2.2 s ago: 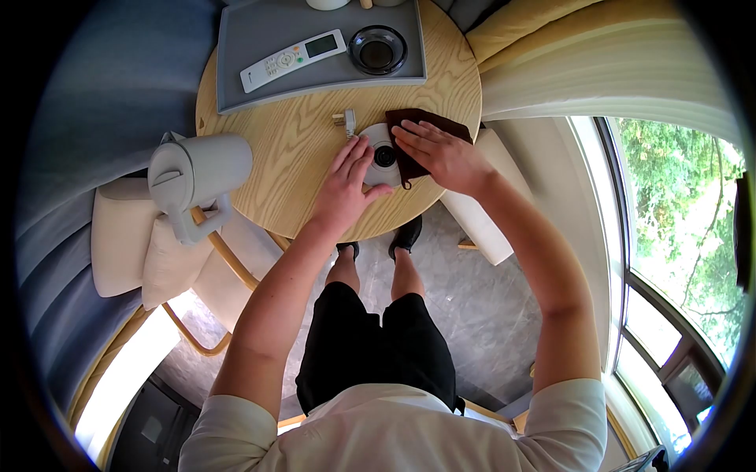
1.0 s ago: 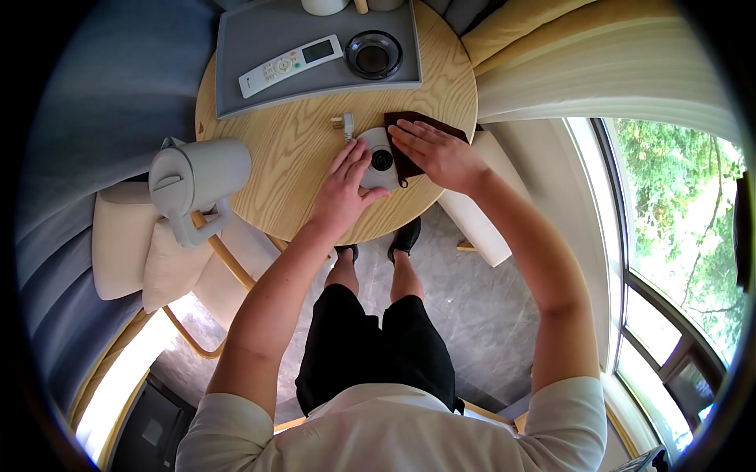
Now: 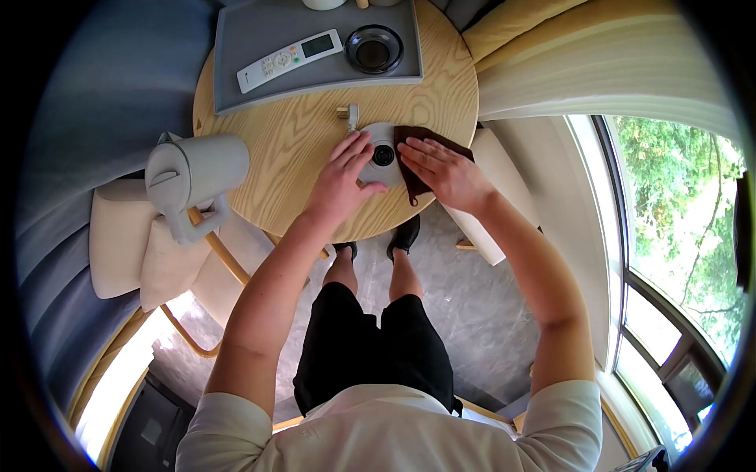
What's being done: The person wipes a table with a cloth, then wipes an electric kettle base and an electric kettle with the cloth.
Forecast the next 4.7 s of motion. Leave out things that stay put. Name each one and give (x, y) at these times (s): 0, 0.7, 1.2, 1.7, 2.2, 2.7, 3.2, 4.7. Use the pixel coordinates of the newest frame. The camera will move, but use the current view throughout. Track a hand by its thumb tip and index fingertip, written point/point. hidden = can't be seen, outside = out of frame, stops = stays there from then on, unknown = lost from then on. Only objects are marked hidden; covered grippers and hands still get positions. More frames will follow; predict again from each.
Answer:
dark brown cloth: (428, 158) (425, 146) (432, 175) (431, 173) (418, 141) (432, 159) (433, 171) (424, 161)
left hand: (381, 186)/(370, 149) (380, 187)/(371, 149) (368, 186)/(376, 141) (391, 187)/(369, 143) (390, 188)/(370, 144) (381, 186)/(372, 138) (373, 185)/(381, 137) (379, 179)/(362, 132)
right hand: (425, 177)/(406, 155) (424, 169)/(403, 146) (422, 201)/(407, 174) (425, 195)/(407, 169) (426, 153)/(400, 134) (428, 182)/(409, 158) (432, 192)/(410, 170) (421, 187)/(399, 156)

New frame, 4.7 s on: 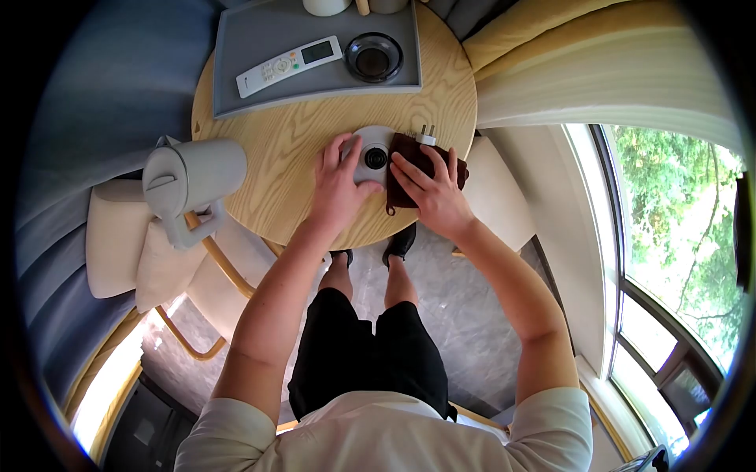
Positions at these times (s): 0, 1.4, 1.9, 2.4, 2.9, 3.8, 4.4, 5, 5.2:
dark brown cloth: (421, 170) (416, 143) (414, 146) (418, 182) (413, 157) (415, 143) (414, 177) (414, 155) (415, 144)
left hand: (375, 187)/(359, 140) (364, 184)/(373, 134) (381, 188)/(365, 137) (377, 185)/(368, 137) (375, 189)/(370, 138) (374, 180)/(355, 127) (371, 178)/(360, 127) (365, 175)/(371, 124) (360, 174)/(377, 124)
right hand: (417, 195)/(395, 165) (419, 157)/(400, 139) (418, 162)/(401, 141) (418, 199)/(403, 174) (416, 172)/(401, 153) (418, 162)/(400, 140) (417, 197)/(399, 176) (420, 172)/(400, 156) (421, 160)/(400, 144)

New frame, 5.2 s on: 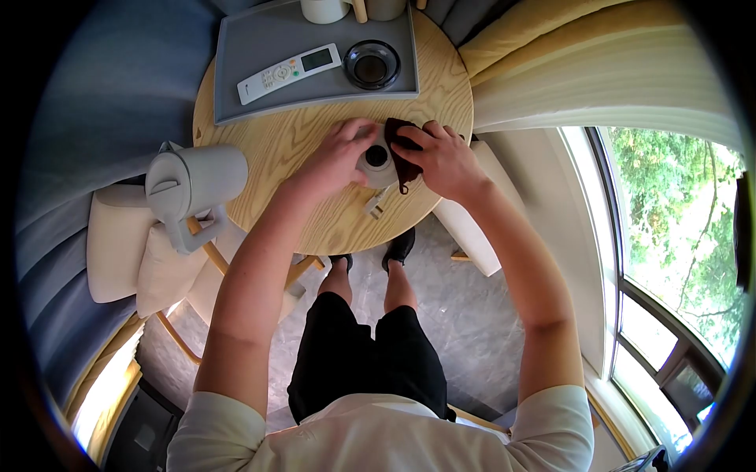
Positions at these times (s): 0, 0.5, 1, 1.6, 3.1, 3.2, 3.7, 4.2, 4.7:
dark brown cloth: (412, 149) (413, 150) (417, 168) (418, 178) (416, 165) (417, 171) (413, 165) (407, 141) (408, 142)
left hand: (359, 179)/(375, 130) (383, 182)/(352, 130) (381, 180)/(354, 129) (371, 182)/(369, 124) (376, 181)/(354, 134) (374, 181)/(355, 132) (368, 184)/(362, 131) (350, 174)/(372, 119) (375, 182)/(357, 131)
right hand: (419, 164)/(398, 149) (423, 166)/(397, 149) (422, 186)/(401, 164) (426, 193)/(398, 174) (422, 184)/(398, 161) (422, 191)/(399, 167) (423, 186)/(396, 162) (422, 157)/(388, 141) (419, 160)/(389, 141)

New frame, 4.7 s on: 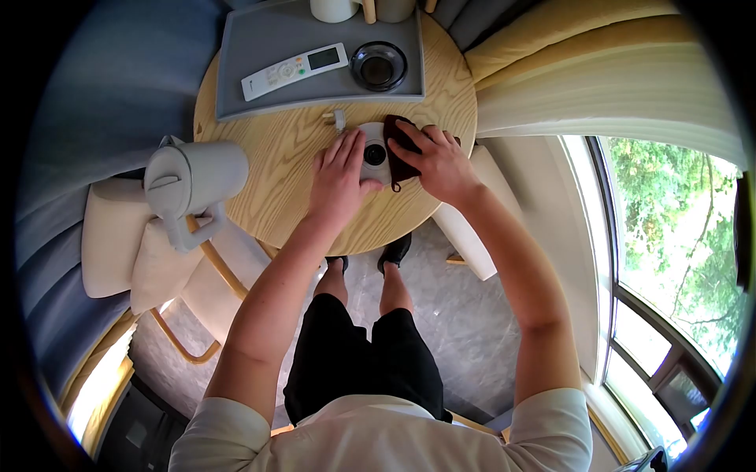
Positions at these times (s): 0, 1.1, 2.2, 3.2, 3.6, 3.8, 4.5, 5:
round gray electric kettle base: (374, 155) (373, 158) (372, 179) (371, 180) (373, 179) (372, 179) (379, 180) (368, 179)
dark brown cloth: (411, 145) (404, 154) (405, 188) (390, 167) (408, 190) (408, 206) (439, 213) (425, 203)
left hand: (377, 184)/(361, 132) (359, 187)/(370, 142) (353, 194)/(348, 157) (354, 198)/(354, 158) (354, 196)/(353, 158) (353, 195)/(353, 158) (383, 211)/(386, 148) (387, 206)/(356, 140)
right hand: (422, 164)/(393, 143) (417, 175)/(390, 148) (420, 211)/(397, 180) (406, 180)/(379, 161) (420, 212)/(398, 182) (418, 229)/(398, 196) (446, 225)/(441, 181) (431, 212)/(423, 168)

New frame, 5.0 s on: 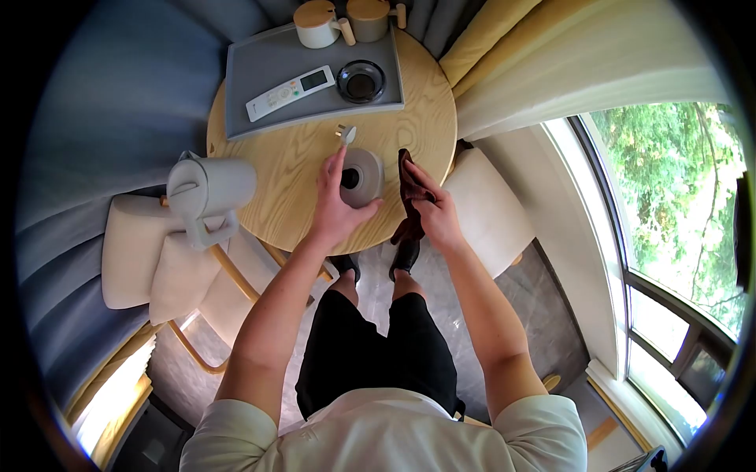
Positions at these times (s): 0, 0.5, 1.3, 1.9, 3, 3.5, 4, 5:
round gray electric kettle base: (357, 178) (344, 176) (310, 205) (278, 292) (298, 469) outside outside outside
dark brown cloth: (410, 196) (400, 193) (414, 235) (421, 326) outside outside outside hidden
left hand: (377, 202)/(344, 145) (367, 201)/(335, 147) (328, 227)/(292, 166) (202, 313)/(248, 205) (190, 465)/(245, 433) (178, 467)/outside (151, 445)/outside (157, 470)/(175, 468)
right hand: (417, 204)/(406, 165) (407, 200)/(396, 155) (420, 247)/(399, 170) (434, 330)/(371, 218) outside outside outside unknown

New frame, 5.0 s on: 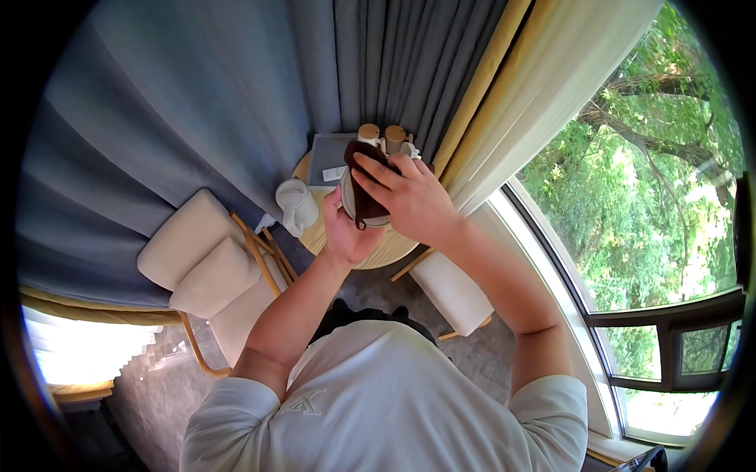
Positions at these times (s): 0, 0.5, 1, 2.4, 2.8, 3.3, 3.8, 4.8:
round gray electric kettle base: (371, 194) (372, 184) (371, 183) (367, 177) (368, 174) (356, 168) (360, 170) (355, 165)
dark brown cloth: (373, 179) (366, 216) (379, 203) (383, 208) (372, 202) (381, 203) (394, 198) (389, 195)
left hand: (334, 186)/(369, 167) (329, 186)/(363, 186) (331, 183)/(370, 166) (326, 178)/(367, 165) (323, 178)/(359, 171) (313, 171)/(353, 150) (318, 171)/(361, 148) (314, 168)/(351, 144)
right hand: (387, 200)/(359, 173) (377, 236)/(352, 212) (386, 216)/(359, 193) (382, 233)/(363, 203) (365, 230)/(345, 199) (388, 228)/(369, 198) (411, 217)/(382, 193) (396, 216)/(379, 185)

